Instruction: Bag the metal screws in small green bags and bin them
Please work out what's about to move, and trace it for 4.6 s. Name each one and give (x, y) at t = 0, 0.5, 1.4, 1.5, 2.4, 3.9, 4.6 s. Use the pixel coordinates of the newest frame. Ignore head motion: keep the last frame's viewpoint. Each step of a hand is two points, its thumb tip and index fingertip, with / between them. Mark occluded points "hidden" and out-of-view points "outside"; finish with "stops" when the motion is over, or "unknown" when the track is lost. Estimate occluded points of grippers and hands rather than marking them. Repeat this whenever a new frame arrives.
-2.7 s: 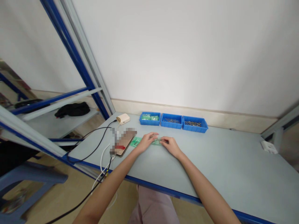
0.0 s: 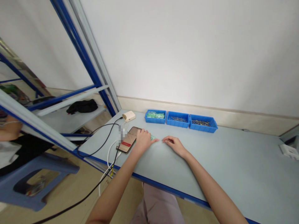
small green bag of screws: (152, 138) (160, 136) (173, 132) (174, 131) (174, 131) (155, 114) hidden
small green bag of screws: (142, 141) (142, 141) (142, 141) (142, 141) (142, 141) (142, 141) (158, 148)
left hand: (157, 139)/(150, 138) (156, 135)/(157, 137) (173, 126)/(175, 126) (173, 126)/(173, 123) (172, 129)/(171, 127) (153, 116)/(153, 115) (154, 151)/(161, 146)
right hand: (165, 141)/(162, 141) (171, 136)/(168, 137) (175, 132)/(174, 132) (177, 131)/(176, 131) (177, 130)/(176, 130) (174, 134)/(171, 133) (171, 137)/(169, 137)

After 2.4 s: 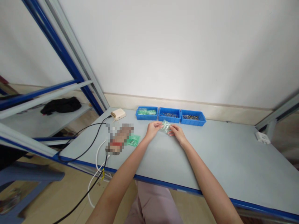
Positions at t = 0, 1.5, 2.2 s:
small green bag of screws: (166, 127) (146, 111) hidden
small green bag of screws: (134, 140) (134, 140) (151, 145)
left hand: (164, 126)/(163, 124) (145, 114)/(144, 112) (147, 149)/(153, 143)
right hand: (169, 126)/(168, 127) (166, 130)/(164, 130) (164, 133)/(161, 134)

